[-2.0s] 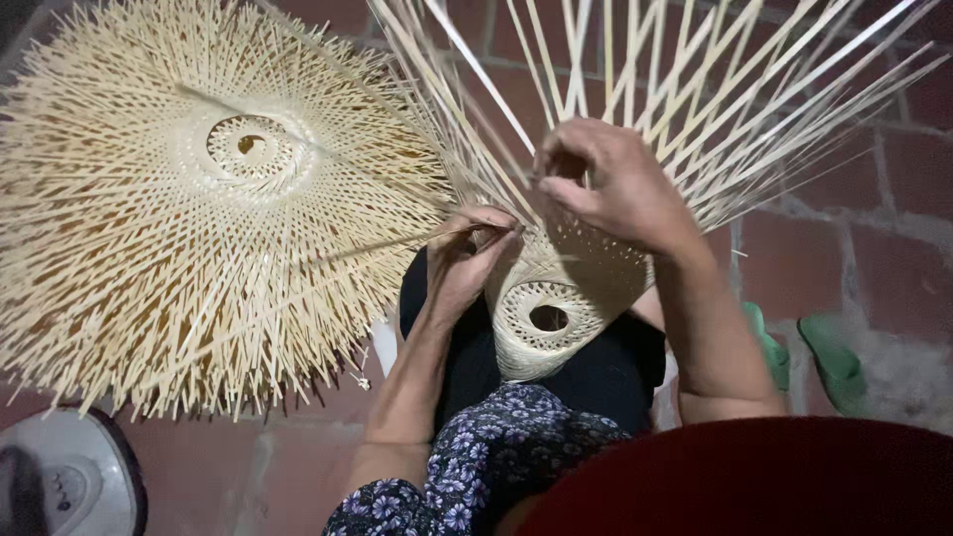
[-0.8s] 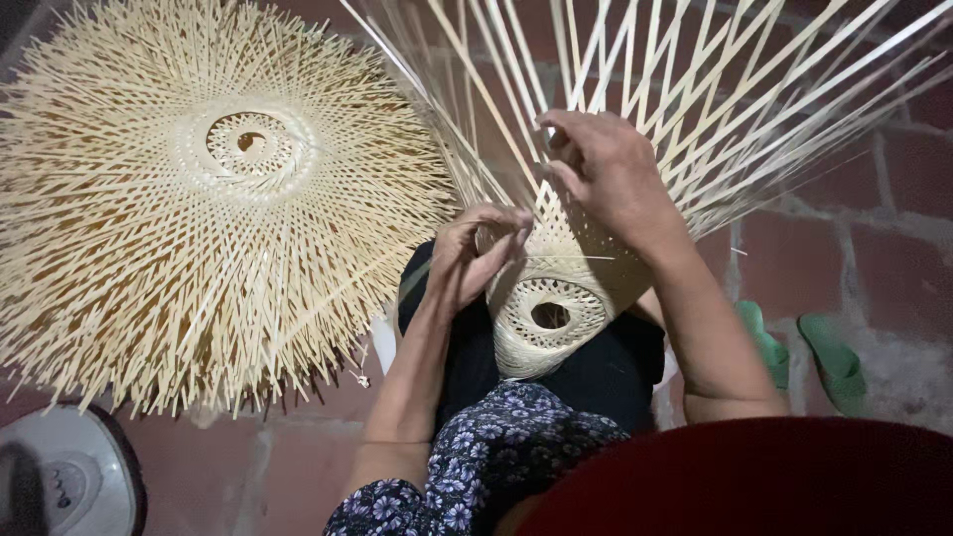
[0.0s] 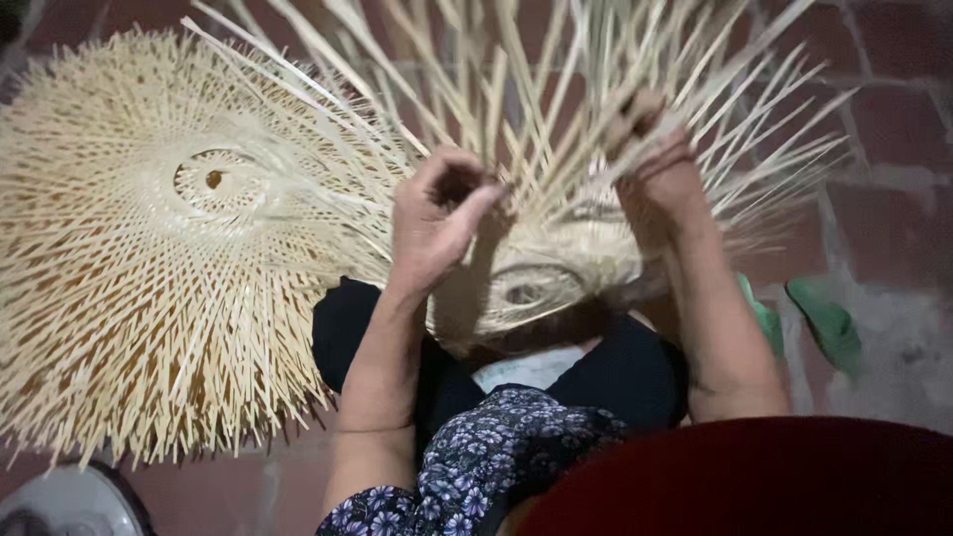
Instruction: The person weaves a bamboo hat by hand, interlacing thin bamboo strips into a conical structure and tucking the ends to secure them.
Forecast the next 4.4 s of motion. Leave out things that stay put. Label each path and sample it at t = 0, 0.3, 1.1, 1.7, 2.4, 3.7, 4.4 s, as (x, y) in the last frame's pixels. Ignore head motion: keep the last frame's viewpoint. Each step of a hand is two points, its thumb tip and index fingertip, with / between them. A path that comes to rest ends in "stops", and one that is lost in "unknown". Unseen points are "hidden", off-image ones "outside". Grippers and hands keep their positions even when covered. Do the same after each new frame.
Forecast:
partly woven bamboo hat with long loose strips: (551, 243) (584, 253) (579, 259) (586, 266) (581, 270) (582, 262) (566, 257)
left hand: (497, 190)/(484, 177) (563, 213)/(548, 183) (552, 225)/(542, 195) (566, 239)/(570, 209) (568, 242)/(570, 220) (556, 243)/(554, 220) (534, 221)/(528, 208)
right hand: (612, 126)/(612, 110) (632, 155)/(637, 160) (620, 170)/(642, 138) (618, 189)/(617, 165) (556, 225)/(560, 189) (573, 217)/(573, 208) (559, 157)/(584, 138)

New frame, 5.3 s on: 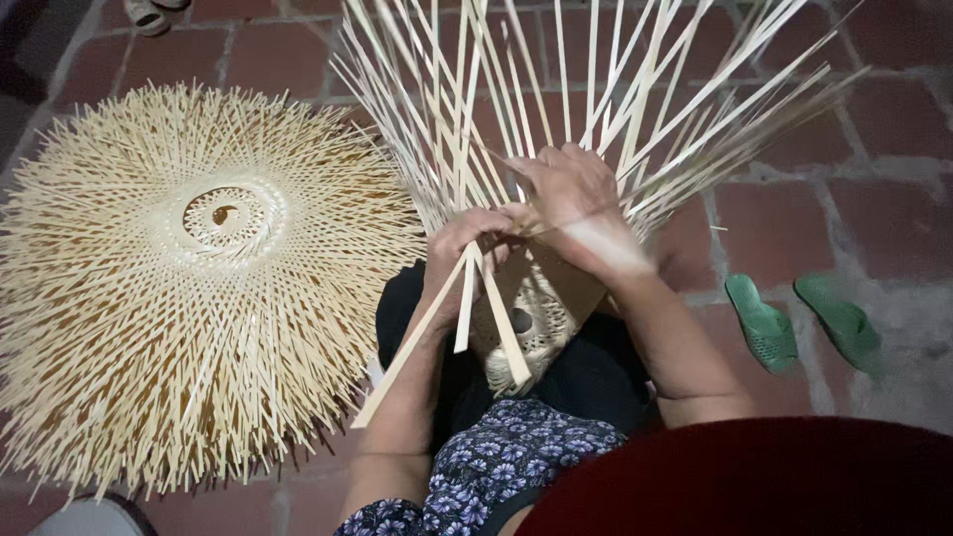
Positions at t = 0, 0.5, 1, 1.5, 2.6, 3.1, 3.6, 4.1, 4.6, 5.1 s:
partly woven bamboo hat with long loose strips: (542, 271) (542, 267) (541, 265) (533, 263) (536, 270) (528, 268) stops
left hand: (513, 240)/(513, 233) (516, 232)/(513, 221) (505, 237)/(494, 206) (493, 232)/(473, 222) (522, 222)/(503, 204) (487, 236)/(488, 227) (476, 246)/(489, 237) (488, 246)/(484, 232) (477, 240)/(484, 235) (492, 234)/(478, 229)
right hand: (492, 205)/(508, 174) (591, 235)/(577, 226) (535, 170)/(537, 145) (548, 175)/(539, 165) (576, 237)/(561, 227) (514, 179)/(518, 165) (514, 223)/(516, 211) (501, 177)/(502, 150) (478, 218)/(479, 186) (514, 192)/(500, 166)

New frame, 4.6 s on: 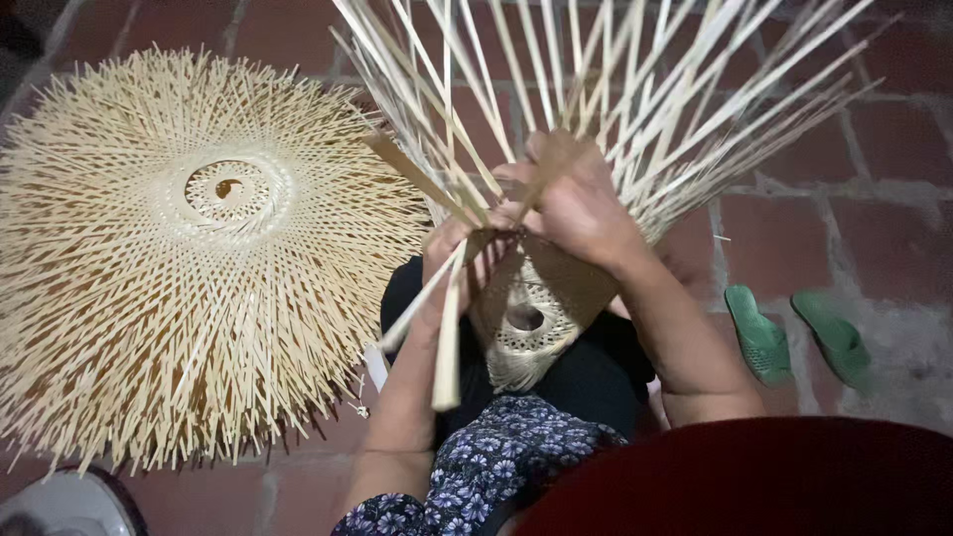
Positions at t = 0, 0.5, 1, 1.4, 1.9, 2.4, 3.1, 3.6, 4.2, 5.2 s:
partly woven bamboo hat with long loose strips: (548, 265) (546, 258) (532, 254) (531, 260) (526, 264) (532, 266) (528, 265) (527, 265) stops
left hand: (502, 229)/(510, 224) (516, 224)/(501, 218) (490, 215)/(467, 206) (508, 225)/(477, 215) (443, 253)/(467, 233) (443, 228)/(475, 230) (486, 239)/(489, 227) (456, 236)/(475, 229) (491, 240)/(481, 231) (473, 243)/(466, 234)
right hand: (503, 207)/(507, 174) (545, 183)/(533, 155) (552, 163)/(554, 170) (531, 178)/(524, 166) (490, 209)/(500, 197) (505, 211)/(513, 203) (504, 165)/(518, 153) (481, 214)/(490, 198) (496, 165)/(500, 148) (464, 215)/(470, 196)

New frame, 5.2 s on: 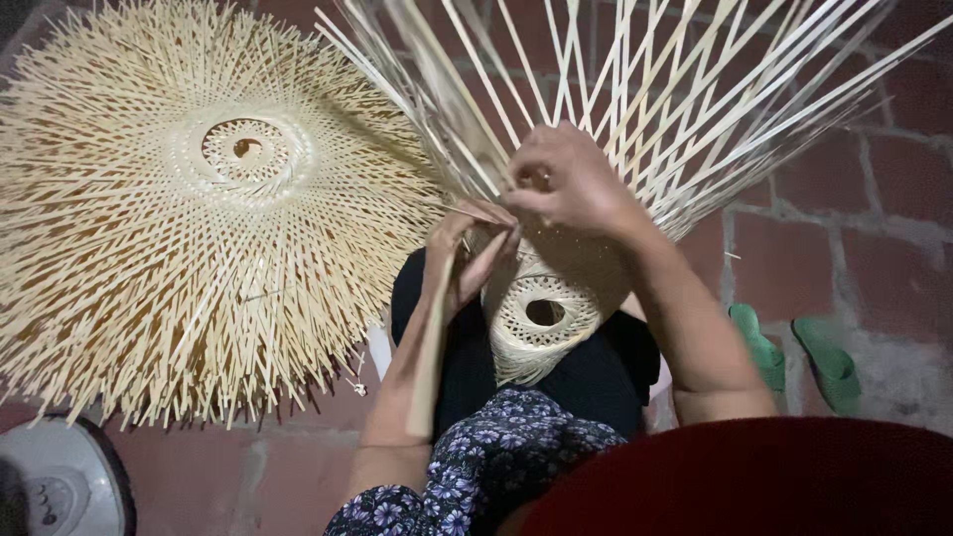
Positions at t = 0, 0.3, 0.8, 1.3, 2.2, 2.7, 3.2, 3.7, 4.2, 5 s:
partly woven bamboo hat with long loose strips: (560, 259) (560, 258) (555, 249) (616, 266) (654, 269) (660, 272) (658, 260) (653, 259) (670, 244) (654, 243)
left hand: (514, 232)/(508, 221) (523, 215)/(514, 204) (493, 195)/(484, 187) (600, 201)/(594, 195) (649, 233)/(634, 222) (659, 257)/(673, 197) (647, 227)/(645, 209) (651, 225)/(657, 210) (670, 206)/(664, 192) (635, 210)/(637, 198)
right hand: (507, 201)/(514, 183) (556, 204)/(543, 191) (539, 157)/(539, 148) (687, 205)/(681, 177) (700, 194)/(705, 170) (694, 185)/(696, 163) (700, 182)/(705, 170) (647, 193)/(654, 180) (789, 245)/(748, 231) (687, 165)/(687, 162)

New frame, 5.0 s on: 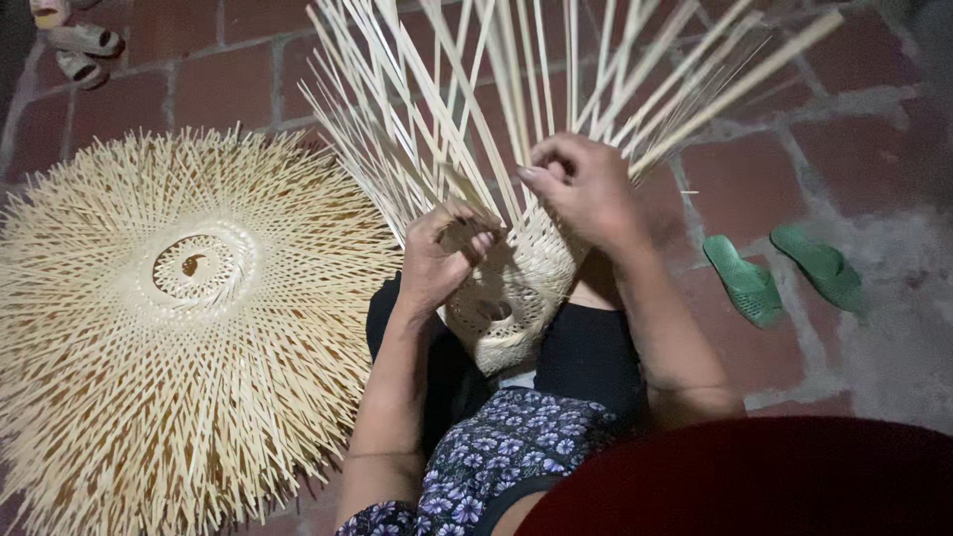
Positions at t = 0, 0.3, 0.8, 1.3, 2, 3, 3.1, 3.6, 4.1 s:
partly woven bamboo hat with long loose strips: (527, 261) (527, 263) (519, 265) (511, 263) (507, 269) (495, 265) (495, 266) (499, 274) (498, 278)
left hand: (492, 240)/(489, 229) (495, 238)/(492, 232) (512, 217)/(500, 199) (480, 239)/(476, 231) (499, 224)/(491, 206) (464, 238)/(440, 223) (464, 238)/(436, 219) (506, 253)/(468, 216) (488, 260)/(482, 246)
right hand: (535, 175)/(537, 171) (503, 207)/(505, 177) (558, 233)/(541, 217) (514, 176)/(520, 140) (556, 236)/(542, 227) (496, 170)/(487, 160) (497, 171)/(496, 168) (497, 170)/(500, 148) (459, 228)/(461, 207)

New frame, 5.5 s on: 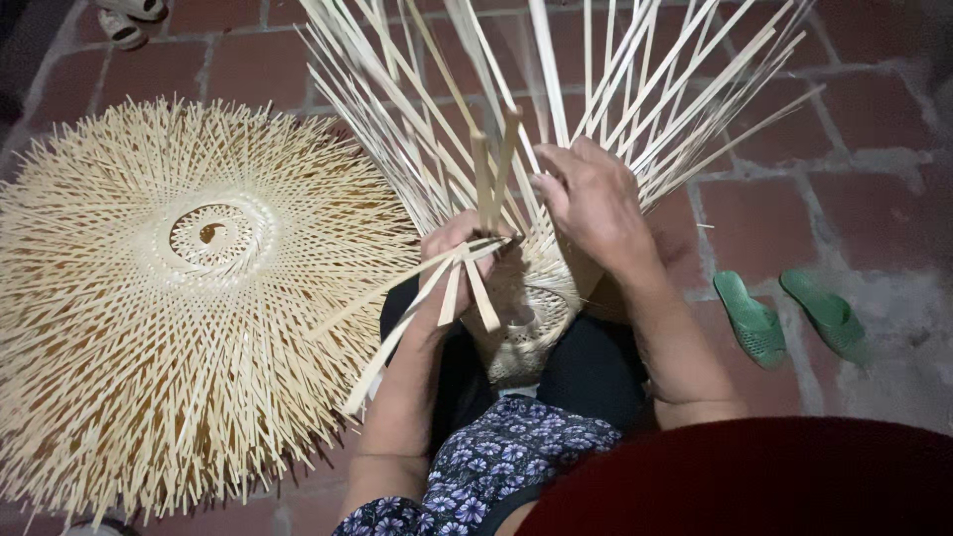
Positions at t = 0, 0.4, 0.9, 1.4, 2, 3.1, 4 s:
left hand: (498, 240)/(506, 234) (507, 243)/(507, 234) (518, 227)/(507, 216) (487, 249)/(492, 239) (499, 237)/(494, 227) (510, 227)/(500, 219) (516, 232)/(507, 219)
right hand: (535, 179)/(540, 151) (505, 220)/(510, 194) (564, 201)/(553, 173) (518, 183)/(526, 163) (565, 229)/(547, 227) (580, 233)/(546, 221) (557, 236)/(542, 223)

